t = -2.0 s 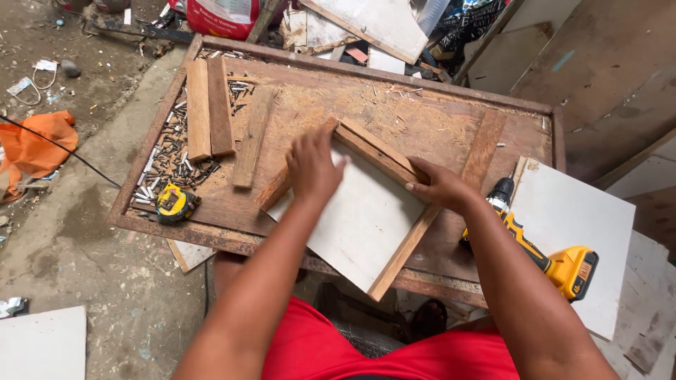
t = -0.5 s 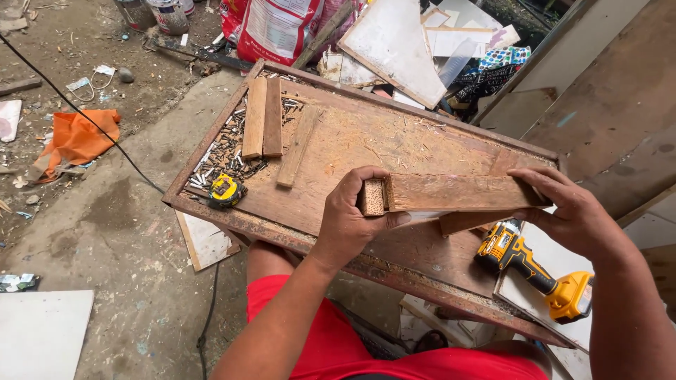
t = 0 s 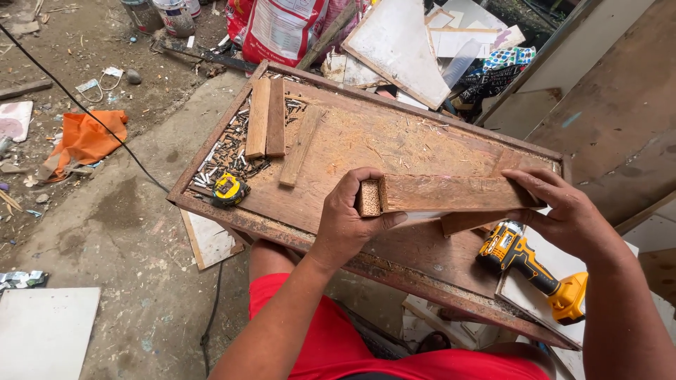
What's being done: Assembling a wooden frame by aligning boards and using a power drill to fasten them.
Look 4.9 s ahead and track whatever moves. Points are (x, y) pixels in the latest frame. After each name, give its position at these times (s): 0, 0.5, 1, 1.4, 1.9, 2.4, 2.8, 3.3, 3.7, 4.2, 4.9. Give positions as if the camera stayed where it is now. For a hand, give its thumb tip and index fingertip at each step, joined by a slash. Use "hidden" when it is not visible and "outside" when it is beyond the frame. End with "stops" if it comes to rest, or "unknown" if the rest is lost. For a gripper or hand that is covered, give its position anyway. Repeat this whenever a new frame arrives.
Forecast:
wooden frame with white panel: (444, 215) (408, 196) (422, 183) (428, 183) (419, 188) (424, 193) (419, 188) (404, 185) (406, 186) (409, 187) (415, 192)
long wooden board: (507, 164) (507, 164) (507, 164) (507, 164) (503, 189) (519, 157) (477, 130) (428, 148) (428, 147) (430, 147) (434, 151)
short wooden board: (459, 193) (431, 166) (429, 135) (414, 136) (410, 156) (415, 166) (342, 129) (318, 122) (323, 139) (305, 166) (311, 169)
left hand: (404, 217)/(381, 177) (371, 178)/(358, 149) (362, 138)/(354, 109) (357, 141)/(350, 111) (351, 157)/(343, 123) (366, 176)/(357, 137) (316, 125)/(295, 120) (293, 115)/(269, 112) (359, 155)/(357, 95) (347, 152)/(349, 117) (354, 154)/(353, 118)
right hand: (511, 216)/(504, 173) (506, 191)/(496, 157) (511, 161)/(502, 140) (532, 148)/(526, 119) (490, 185)/(508, 175) (520, 175)/(519, 174) (539, 170)/(522, 140) (468, 196)/(468, 133) (464, 184)/(465, 139) (493, 193)/(517, 140) (492, 188)/(521, 147)

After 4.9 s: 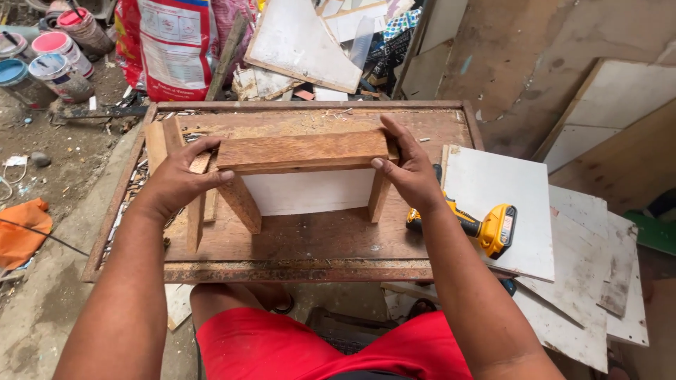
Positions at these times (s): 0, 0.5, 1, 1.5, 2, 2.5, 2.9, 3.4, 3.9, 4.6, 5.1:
wooden frame with white panel: (308, 191) (311, 190) (303, 188) (306, 202) (308, 201) (306, 189) (312, 192) (319, 194) (314, 193) (313, 201) (320, 215)
long wooden board: (303, 149) (305, 147) (316, 139) (338, 155) (337, 157) (320, 138) (312, 143) (309, 152) (309, 154) (311, 167) (335, 192)
short wooden board: (196, 206) (201, 213) (181, 233) (186, 204) (187, 204) (185, 232) (209, 218) (229, 218) (230, 220) (222, 232) (174, 238)
left hand: (233, 177)/(225, 140) (234, 182)/(229, 139) (236, 173)/(227, 143) (241, 200)/(224, 168) (240, 201)/(225, 169) (239, 180)/(230, 146) (239, 180)/(230, 145) (233, 181)/(227, 151) (228, 184)/(223, 153) (242, 202)/(222, 164) (231, 236)/(216, 203)
right hand: (376, 163)/(388, 117) (378, 157)/(378, 122) (383, 143)/(377, 117) (401, 159)/(396, 127) (397, 167)/(398, 129) (380, 158)/(388, 111) (379, 151)/(384, 116) (373, 162)/(384, 126) (374, 162)/(392, 123) (377, 174)/(386, 137) (388, 197)/(392, 165)

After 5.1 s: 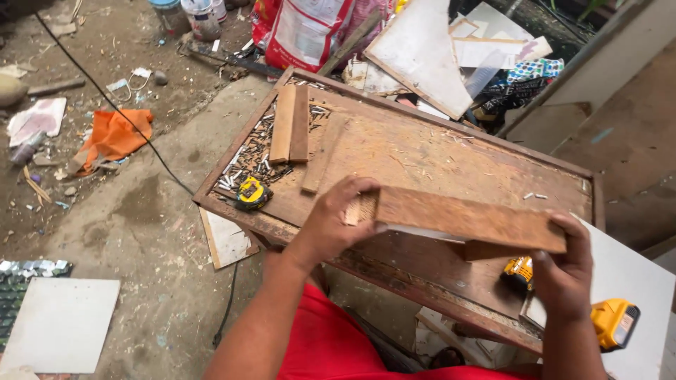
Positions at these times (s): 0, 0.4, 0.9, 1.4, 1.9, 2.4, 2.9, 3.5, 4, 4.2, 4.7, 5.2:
wooden frame with white panel: (449, 236) (460, 247) (421, 211) (428, 197) (426, 226) (435, 224) stops
long wooden board: (469, 220) (477, 230) (470, 182) (563, 155) (462, 247) (439, 253) (415, 269) stops
short wooden board: (353, 211) (346, 220) (326, 183) (374, 184) stops
left hand: (385, 227)/(382, 190) (382, 238)/(378, 198) (345, 114)/(317, 92) (387, 187)/(354, 173) (396, 197)/(371, 200) (359, 253)/(377, 213) (364, 254)/(371, 241) (363, 254)/(370, 243) (358, 257)/(372, 228) (353, 249)/(374, 220) (365, 254)/(362, 213) (368, 255)/(362, 213)
right hand: (538, 251)/(555, 221) (542, 263)/(563, 235) (532, 213)/(546, 188) (660, 197)/outside (512, 277)/(527, 263) (492, 278)/(480, 256) (466, 295)/(459, 277) (466, 298)/(461, 287) (462, 300)/(461, 280) stops

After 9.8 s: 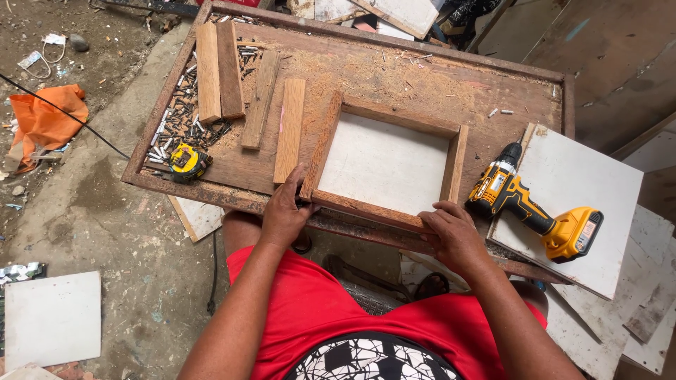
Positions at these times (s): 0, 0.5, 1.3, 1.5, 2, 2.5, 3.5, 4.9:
long wooden board: (370, 211) (370, 211) (377, 213) (379, 212) (397, 193) (381, 174) (376, 214) (380, 212)
left hand: (320, 207)/(303, 164) (319, 205)/(305, 162) (321, 207)/(323, 183) (320, 207)/(323, 182) (397, 203)/(399, 180) (334, 156)/(291, 127) (317, 211)/(321, 184) (317, 206)/(317, 191)
right hand: (426, 234)/(419, 218) (426, 236)/(419, 217) (440, 232)/(439, 196) (462, 220)/(455, 198) (458, 202)/(480, 156) (417, 224)/(422, 210) (430, 242)/(432, 218) (431, 235)/(436, 222)

